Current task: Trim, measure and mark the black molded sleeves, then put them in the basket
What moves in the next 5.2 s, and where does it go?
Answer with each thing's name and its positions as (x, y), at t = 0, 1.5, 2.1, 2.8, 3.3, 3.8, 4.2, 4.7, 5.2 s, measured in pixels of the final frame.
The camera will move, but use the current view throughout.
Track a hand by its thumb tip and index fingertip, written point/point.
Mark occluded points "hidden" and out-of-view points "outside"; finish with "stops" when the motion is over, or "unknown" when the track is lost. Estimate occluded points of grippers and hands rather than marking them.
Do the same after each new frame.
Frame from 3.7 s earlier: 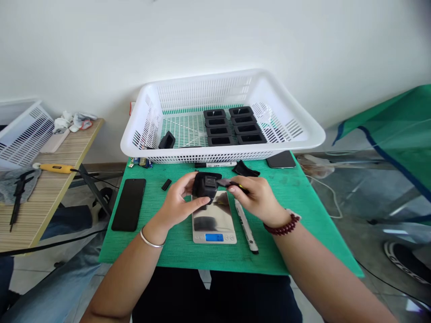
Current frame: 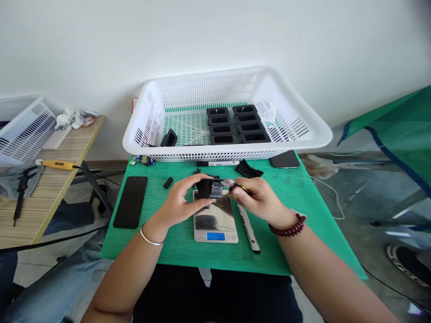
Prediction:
black molded sleeve: (209, 188) (209, 186) (208, 186) (206, 189) (206, 191) (199, 185) (191, 180) (192, 183) (191, 179)
left hand: (212, 201)/(213, 179) (209, 200)/(210, 176) (209, 201)/(210, 176) (213, 203)/(210, 180) (212, 204)/(207, 184) (200, 194)/(192, 182) (185, 184)/(182, 174) (190, 191)/(181, 177) (191, 181)/(182, 168)
right hand: (230, 189)/(242, 200) (229, 185)/(230, 190) (231, 186)/(229, 186) (227, 189)/(230, 194) (228, 191)/(236, 201) (226, 190)/(227, 189) (224, 191)/(225, 190) (223, 192)/(224, 191) (224, 189)/(225, 187)

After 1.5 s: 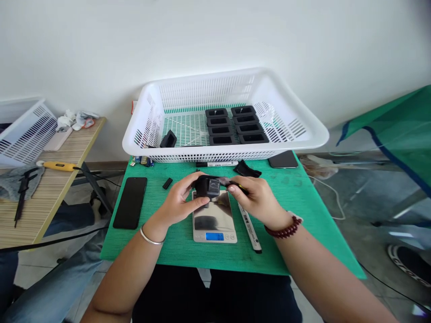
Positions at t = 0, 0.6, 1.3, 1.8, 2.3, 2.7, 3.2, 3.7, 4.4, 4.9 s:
black molded sleeve: (207, 187) (206, 187) (204, 190) (204, 191) (197, 186) (189, 180) (190, 183) (189, 180) stops
left hand: (207, 200)/(208, 177) (207, 201)/(208, 176) (210, 203)/(208, 181) (209, 204)/(205, 184) (198, 194)/(190, 183) (183, 184)/(180, 175) (188, 191)/(179, 177) (189, 181)/(180, 169) (193, 183)/(183, 165) (195, 182)/(186, 167)
right hand: (227, 186)/(228, 190) (228, 187)/(227, 187) (225, 189)/(228, 194) (225, 191)/(234, 201) (224, 190)/(225, 189) (221, 191)/(223, 190) (221, 192)/(222, 191) (222, 189)/(223, 187) stops

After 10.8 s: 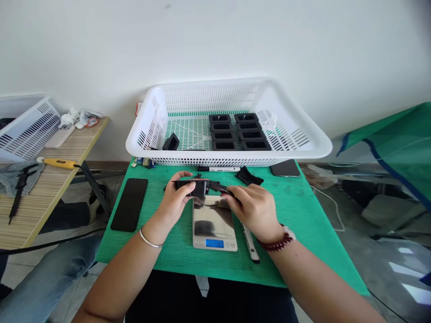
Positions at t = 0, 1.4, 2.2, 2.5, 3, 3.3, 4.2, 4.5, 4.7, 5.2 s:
black molded sleeve: (191, 188) (191, 185) (191, 187) (198, 183) (202, 192) (202, 191) (202, 189) (204, 190) stops
yellow utility knife: (230, 193) (234, 190) (229, 194) (233, 195) (234, 193) (234, 196) (239, 191) (238, 191) (240, 193) (241, 194)
left hand: (194, 182)/(191, 175) (196, 180)/(185, 176) (188, 185)/(185, 188) (203, 195)/(195, 179) (213, 204)/(208, 184) (214, 203)/(208, 187) (212, 199)/(207, 183) (211, 201)/(206, 181) stops

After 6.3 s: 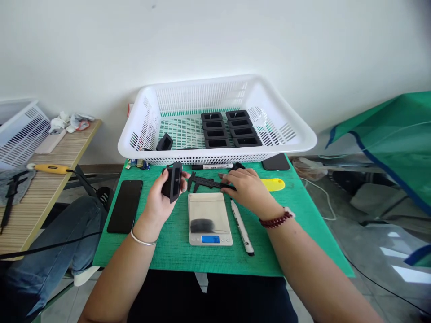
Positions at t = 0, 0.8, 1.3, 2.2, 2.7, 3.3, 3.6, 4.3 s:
black molded sleeve: (172, 180) (163, 178) (183, 189) (182, 183) (175, 178) (177, 184) stops
black caliper: (213, 184) (210, 178) (206, 199) (204, 193) (208, 187) (206, 193) stops
left hand: (169, 169)/(180, 169) (151, 167)/(165, 165) (171, 180)/(188, 174) (178, 179)/(185, 172) (163, 172)/(166, 166) (150, 171)/(170, 177) stops
right hand: (223, 187)/(223, 184) (226, 182)/(221, 178) (210, 203)/(218, 193) (214, 194)/(213, 186) (214, 191)/(224, 192) (214, 196)/(216, 187) (216, 196)/(210, 186) (218, 198)/(210, 183)

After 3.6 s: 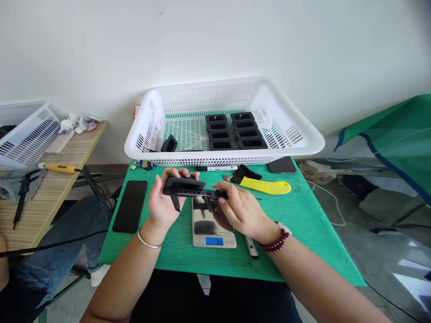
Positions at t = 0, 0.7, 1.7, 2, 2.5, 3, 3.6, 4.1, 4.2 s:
black molded sleeve: (184, 185) (184, 185) (183, 177) (195, 187) (183, 178) (193, 184) (190, 181) stops
black caliper: (208, 195) (208, 195) (218, 178) (218, 177) (220, 176) (220, 183) (226, 176) stops
left hand: (158, 173)/(177, 179) (156, 172)/(177, 179) (180, 196)/(171, 176) (202, 206)/(190, 180) (182, 193)/(174, 172) (198, 203)/(185, 176) (193, 199)/(181, 175) stops
right hand: (221, 198)/(215, 188) (222, 200)/(214, 185) (224, 189)/(231, 173) (222, 193)/(227, 175) (226, 187)/(229, 172) (223, 192)/(224, 175) (229, 187)/(235, 167) (228, 187)/(236, 180) (228, 187)/(238, 182)

